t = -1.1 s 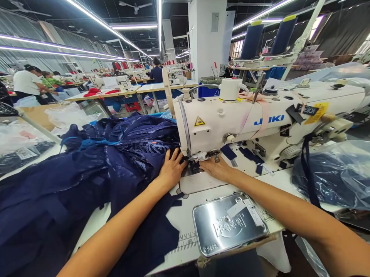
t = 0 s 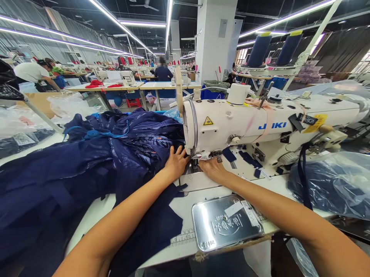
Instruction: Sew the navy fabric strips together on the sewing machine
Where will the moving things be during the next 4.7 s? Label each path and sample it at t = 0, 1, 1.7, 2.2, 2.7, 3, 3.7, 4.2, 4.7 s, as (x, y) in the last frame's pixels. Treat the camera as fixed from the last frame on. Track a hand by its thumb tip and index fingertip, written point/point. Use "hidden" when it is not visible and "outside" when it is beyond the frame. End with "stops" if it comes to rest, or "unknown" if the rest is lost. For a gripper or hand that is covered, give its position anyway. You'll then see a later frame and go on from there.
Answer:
navy garment with straps: (155, 212) (152, 202) (172, 172) (173, 173) (169, 174) (171, 171) (171, 168) (172, 167) (170, 159)
small navy fabric tab: hidden (228, 155) (208, 172) (199, 168) (195, 168) (195, 175) (198, 171) (199, 168) (194, 165)
left hand: (182, 162)/(191, 158) (194, 196)/(183, 208) (195, 179)/(197, 181) (190, 189)/(200, 183) (190, 187)/(198, 184) (189, 187)/(193, 186) (196, 181)/(197, 180) (196, 176)/(198, 176) (185, 173)/(192, 173)
right hand: (202, 163)/(200, 165) (234, 165)/(233, 167) (210, 174)/(211, 174) (204, 170)/(203, 173) (202, 172)/(200, 175) (203, 177)/(198, 176) (207, 171)/(197, 168) (208, 169)/(198, 165) (201, 173)/(198, 173)

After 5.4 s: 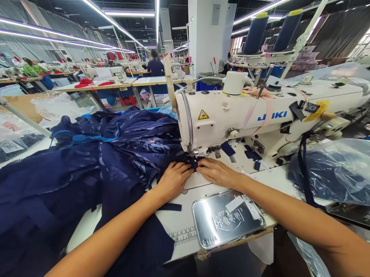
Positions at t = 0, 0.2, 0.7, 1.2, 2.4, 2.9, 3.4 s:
navy garment with straps: (166, 162) (167, 159) (167, 158) (164, 153) (165, 147) (163, 146) (154, 150)
left hand: (185, 176)/(195, 171) (184, 177)/(194, 172) (182, 174)/(193, 170) (180, 168)/(192, 165) (180, 162)/(188, 158) (183, 159)/(188, 158) (154, 175)/(161, 171)
right hand: (202, 172)/(197, 173) (201, 171)/(197, 172) (199, 172)/(197, 172) (200, 169)/(196, 165) (200, 161)/(200, 164) (199, 160)/(199, 163) (205, 163)/(201, 164)

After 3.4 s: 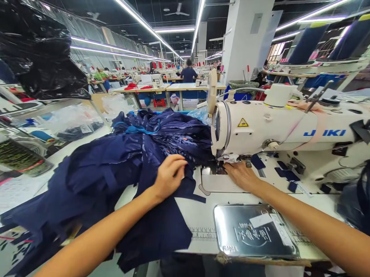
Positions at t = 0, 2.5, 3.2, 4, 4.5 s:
navy garment with straps: hidden (189, 153) (184, 157) (182, 163) (181, 163)
small navy fabric tab: hidden hidden (233, 172) (220, 171) (221, 177)
left hand: (185, 168)/(191, 166) (211, 170)/(220, 176) (211, 185)/(223, 182) (214, 187)/(219, 187) (214, 186)/(218, 186)
right hand: (230, 169)/(226, 169) (266, 160)/(264, 157) (234, 174)/(234, 175) (222, 172)/(223, 175) (225, 176)/(220, 177)

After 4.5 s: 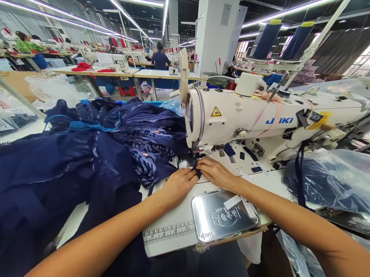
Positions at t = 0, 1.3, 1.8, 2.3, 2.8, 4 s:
small navy fabric tab: (197, 171) (197, 164) (198, 161) (194, 158) stops
left hand: (190, 181)/(195, 180) (194, 173)/(196, 171) (195, 169)/(197, 166) (184, 165)/(190, 166) (187, 169)/(195, 166) (183, 171)/(194, 166)
right hand: (201, 169)/(196, 171) (206, 165)/(196, 162) (207, 162)/(197, 158) (202, 165)/(197, 164) (204, 165)/(198, 167) (201, 169)/(196, 168)

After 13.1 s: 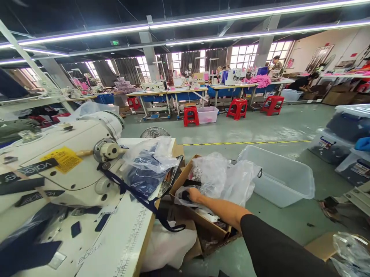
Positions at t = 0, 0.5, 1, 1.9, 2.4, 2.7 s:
bunch of small navy fabric tabs: (187, 195) (205, 197) outside (57, 269) (74, 252) (74, 252)
right hand: (187, 197)/(185, 198) (195, 200)/(204, 199) outside outside outside outside

